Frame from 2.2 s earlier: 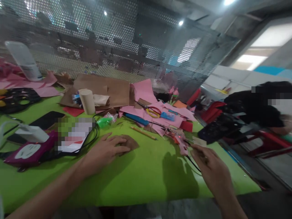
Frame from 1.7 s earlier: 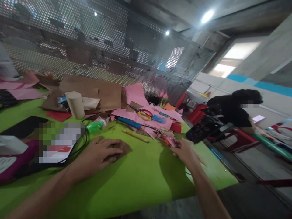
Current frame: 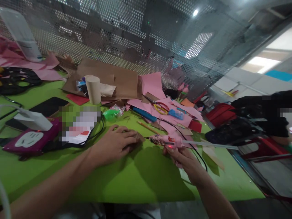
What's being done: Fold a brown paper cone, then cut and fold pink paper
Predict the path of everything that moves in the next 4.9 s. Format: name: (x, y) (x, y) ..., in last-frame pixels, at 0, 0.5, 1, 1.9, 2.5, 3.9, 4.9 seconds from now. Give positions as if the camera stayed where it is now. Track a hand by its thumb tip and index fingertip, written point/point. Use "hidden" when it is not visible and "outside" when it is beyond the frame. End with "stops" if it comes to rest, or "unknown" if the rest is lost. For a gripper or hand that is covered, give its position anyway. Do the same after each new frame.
pink hot glue gun: (171, 142) (170, 143) (169, 143) (168, 145) (168, 145) (161, 150) (161, 149)
left hand: (132, 146)/(140, 142) (132, 146)/(141, 140) (132, 147)/(140, 141) (132, 146)/(142, 140) (131, 147)/(138, 139) (129, 140)/(134, 141) (129, 141)/(135, 141)
right hand: (167, 146)/(164, 153) (166, 147)/(165, 156) (166, 147)/(165, 157) (163, 149)/(164, 159) (163, 150)/(164, 160) (156, 155)/(153, 157) (155, 155)/(152, 152)

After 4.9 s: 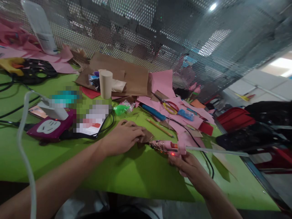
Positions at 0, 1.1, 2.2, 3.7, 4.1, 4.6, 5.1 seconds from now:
pink hot glue gun: (174, 148) (182, 144) (201, 139) (192, 137) stops
right hand: (167, 154)/(161, 151) (175, 149)/(179, 159) (197, 138)/(192, 141) (154, 141)/(153, 139) (152, 140)/(151, 138) (149, 137)/(150, 137) (148, 137)/(151, 136)

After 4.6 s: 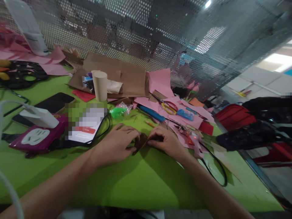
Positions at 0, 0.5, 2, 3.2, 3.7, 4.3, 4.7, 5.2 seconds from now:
left hand: (134, 147)/(140, 145) (132, 146)/(138, 145) (137, 152)/(143, 148) (136, 152)/(142, 148) (135, 152)/(138, 146) (133, 141)/(139, 142) stops
right hand: (147, 141)/(149, 140) (147, 140)/(149, 139) (146, 141)/(150, 139) (152, 147)/(143, 140) (150, 149)/(142, 141) (148, 155)/(140, 147) (149, 156)/(139, 150) (149, 158)/(136, 153)

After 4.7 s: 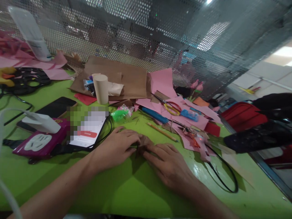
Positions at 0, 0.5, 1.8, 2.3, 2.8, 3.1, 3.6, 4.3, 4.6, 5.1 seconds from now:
left hand: (134, 147)/(141, 146) (134, 147)/(140, 146) (134, 147)/(141, 146) (135, 148)/(141, 149) (137, 152)/(144, 152) (137, 153)/(144, 153) (135, 158)/(142, 158) (132, 167)/(139, 162) stops
right hand: (152, 160)/(141, 153) (152, 162)/(138, 157) (152, 160)/(141, 150) (151, 157)/(144, 143) (151, 154)/(146, 139) (151, 152)/(146, 138) (152, 155)/(145, 142) (153, 159)/(138, 152) (154, 160)/(136, 155) (152, 158)/(140, 150)

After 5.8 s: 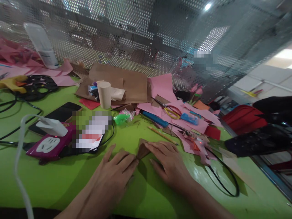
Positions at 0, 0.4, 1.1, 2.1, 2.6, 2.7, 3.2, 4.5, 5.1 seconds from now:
brown paper cone: (142, 150) (144, 149) (144, 150) (149, 143) (150, 145) (150, 145) (150, 147) (155, 145) (153, 142)
left hand: (131, 170)/(140, 163) (131, 170)/(140, 164) (135, 166)/(145, 158) (156, 148)/(161, 146) (158, 151)/(165, 145) (158, 152)/(165, 146) (155, 155)/(163, 147) (154, 142)/(154, 141) (150, 140)/(149, 139)
right hand: (152, 158)/(144, 145) (153, 149)/(153, 148) (151, 152)/(154, 152) (157, 143)/(158, 141) (158, 146)/(160, 145) (158, 146)/(161, 147) (154, 151)/(154, 148) (151, 151)/(150, 151) (155, 147)/(158, 148)

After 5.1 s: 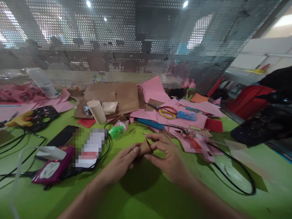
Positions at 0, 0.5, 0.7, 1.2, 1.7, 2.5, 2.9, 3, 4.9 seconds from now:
brown paper cone: (144, 149) (143, 147) (145, 149) (147, 150) (146, 147) (149, 149) (154, 148) (155, 145) (133, 126)
left hand: (139, 147)/(143, 146) (139, 146)/(142, 144) (139, 146)/(144, 144) (144, 149)/(148, 145) (141, 148)/(147, 151) (143, 148)/(146, 149) unknown
right hand: (146, 153)/(148, 155) (148, 148)/(149, 151) (143, 154)/(143, 148) (140, 157)/(142, 160) (155, 141)/(154, 138) (156, 146)/(151, 139) (161, 144)/(156, 139) (163, 143)/(157, 136) (162, 110)/(162, 107)

